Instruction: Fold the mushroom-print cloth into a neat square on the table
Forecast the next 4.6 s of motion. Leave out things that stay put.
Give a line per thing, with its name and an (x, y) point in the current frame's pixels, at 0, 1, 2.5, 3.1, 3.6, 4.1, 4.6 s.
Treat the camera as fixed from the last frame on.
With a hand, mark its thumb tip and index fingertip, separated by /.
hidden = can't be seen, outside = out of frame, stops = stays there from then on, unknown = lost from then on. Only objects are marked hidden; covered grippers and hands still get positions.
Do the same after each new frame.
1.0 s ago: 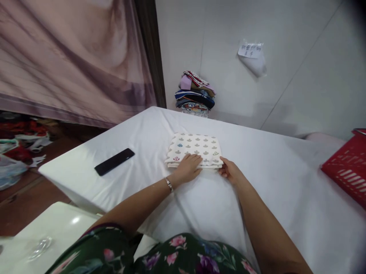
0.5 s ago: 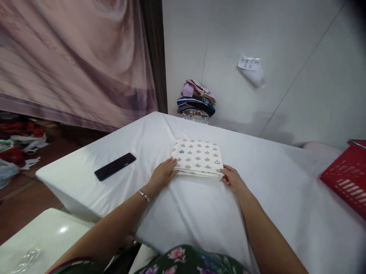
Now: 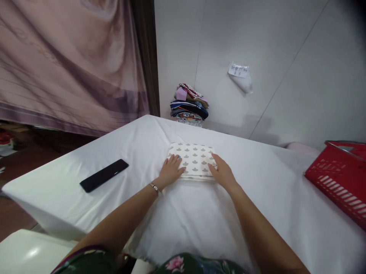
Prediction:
left hand: (183, 166)/(182, 159) (186, 151)/(182, 145) (172, 162)/(171, 157) (172, 168)/(175, 168) (177, 170)/(180, 169) (177, 174)/(180, 170) (176, 173)/(180, 172)
right hand: (210, 166)/(212, 156) (199, 154)/(202, 148) (207, 178)/(204, 175) stops

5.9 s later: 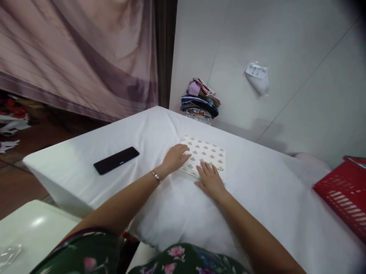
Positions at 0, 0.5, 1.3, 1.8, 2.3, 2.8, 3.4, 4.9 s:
white mushroom-print cloth: (202, 158) (199, 158) (199, 159) (203, 172) stops
left hand: (188, 156)/(188, 151) (188, 160)/(187, 152) (187, 148)/(184, 152) (189, 166)/(187, 168) (179, 163)/(176, 163) (176, 160)/(170, 152) (174, 157)/(177, 154) (186, 167)/(188, 158)
right hand: (197, 182)/(197, 167) (206, 162)/(207, 155) (216, 162)/(220, 158) (220, 167)/(220, 161) (202, 170)/(203, 161) (201, 169)/(203, 162) (189, 161)/(191, 154) (216, 161)/(217, 155)

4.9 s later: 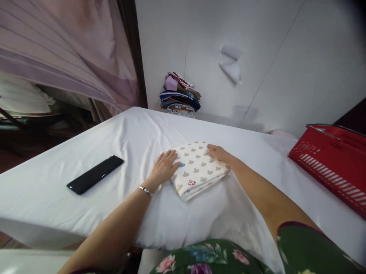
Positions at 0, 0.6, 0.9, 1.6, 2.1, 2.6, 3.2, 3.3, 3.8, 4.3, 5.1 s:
left hand: (179, 163)/(179, 155) (178, 165)/(177, 157) (184, 192)/(183, 177) (187, 197)/(196, 183) (180, 200)/(196, 184) (183, 197)/(195, 184) (191, 196)/(197, 182) (191, 193)/(196, 183) (192, 176)/(189, 168) (186, 167)/(182, 158) (188, 157)/(183, 148)
right hand: (207, 151)/(207, 145) (221, 165)/(221, 157) (221, 162)/(223, 155) (224, 163)/(224, 155) (225, 164)/(226, 155) (213, 181)/(207, 173) (212, 184)/(202, 177) (213, 183)/(203, 178) (209, 190)/(201, 186) (202, 193)/(195, 187) (201, 189)/(198, 188)

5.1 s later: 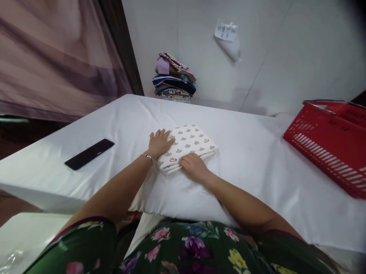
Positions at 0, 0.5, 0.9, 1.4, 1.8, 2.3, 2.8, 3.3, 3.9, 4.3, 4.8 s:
white mushroom-print cloth: (184, 147) (181, 148) (181, 149) (182, 150) (185, 149) (207, 135) stops
left hand: (174, 139)/(169, 131) (178, 140)/(173, 132) (177, 140)/(173, 132) (170, 134)/(165, 129) (176, 129)/(172, 128) (207, 136)/(205, 129) (206, 137)/(205, 131) (228, 143)/(224, 143) (226, 140)/(223, 143) stops
right hand: (182, 167)/(180, 166) (213, 143)/(211, 144) (206, 143)/(207, 146) (203, 139)/(204, 138) (204, 136)/(206, 130) (230, 137)/(229, 141) (232, 144)/(232, 148) (232, 147)/(230, 146) (231, 145)/(235, 150) (234, 145)/(234, 148) (229, 149)/(229, 151)

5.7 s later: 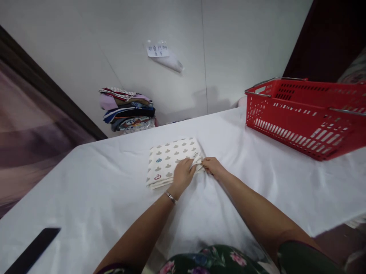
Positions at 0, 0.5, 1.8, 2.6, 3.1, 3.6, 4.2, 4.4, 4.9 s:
left hand: (195, 166)/(196, 164) (197, 170)/(197, 166) (152, 185)/(153, 181) (154, 175)/(152, 177) (155, 170)/(157, 170) (145, 179)/(152, 178) (155, 188)/(151, 178) (154, 188)/(151, 179) (153, 184)/(150, 179)
right hand: (200, 163)/(204, 165) (198, 158)/(200, 166) (201, 164)/(204, 166) (202, 163)/(202, 165) (200, 164)/(202, 155) (186, 167)/(184, 159) (155, 180)/(153, 179) (156, 186)/(155, 185) (177, 168)/(176, 164)

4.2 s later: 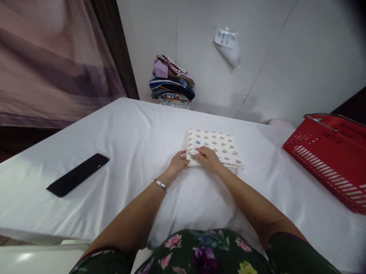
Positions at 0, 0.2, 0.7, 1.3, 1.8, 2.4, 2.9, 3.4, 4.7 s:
white mushroom-print cloth: (212, 148) (212, 148) (209, 149) (210, 149) (207, 150) (210, 147) (209, 143) (208, 142) (214, 143)
left hand: (192, 161)/(187, 152) (191, 161)/(186, 152) (192, 158)/(185, 152) (190, 153)/(184, 147) (200, 144)/(195, 137) (196, 128)/(190, 126) (197, 140)/(190, 132) (219, 157)/(220, 154) (230, 158)/(232, 154)
right hand: (196, 155)/(192, 153) (194, 160)/(191, 159) (213, 154)/(211, 150) (221, 144)/(221, 138) (216, 140)/(217, 134) (227, 138)/(232, 133) (233, 147)/(236, 143) (238, 156)/(237, 161) (236, 156)/(237, 159)

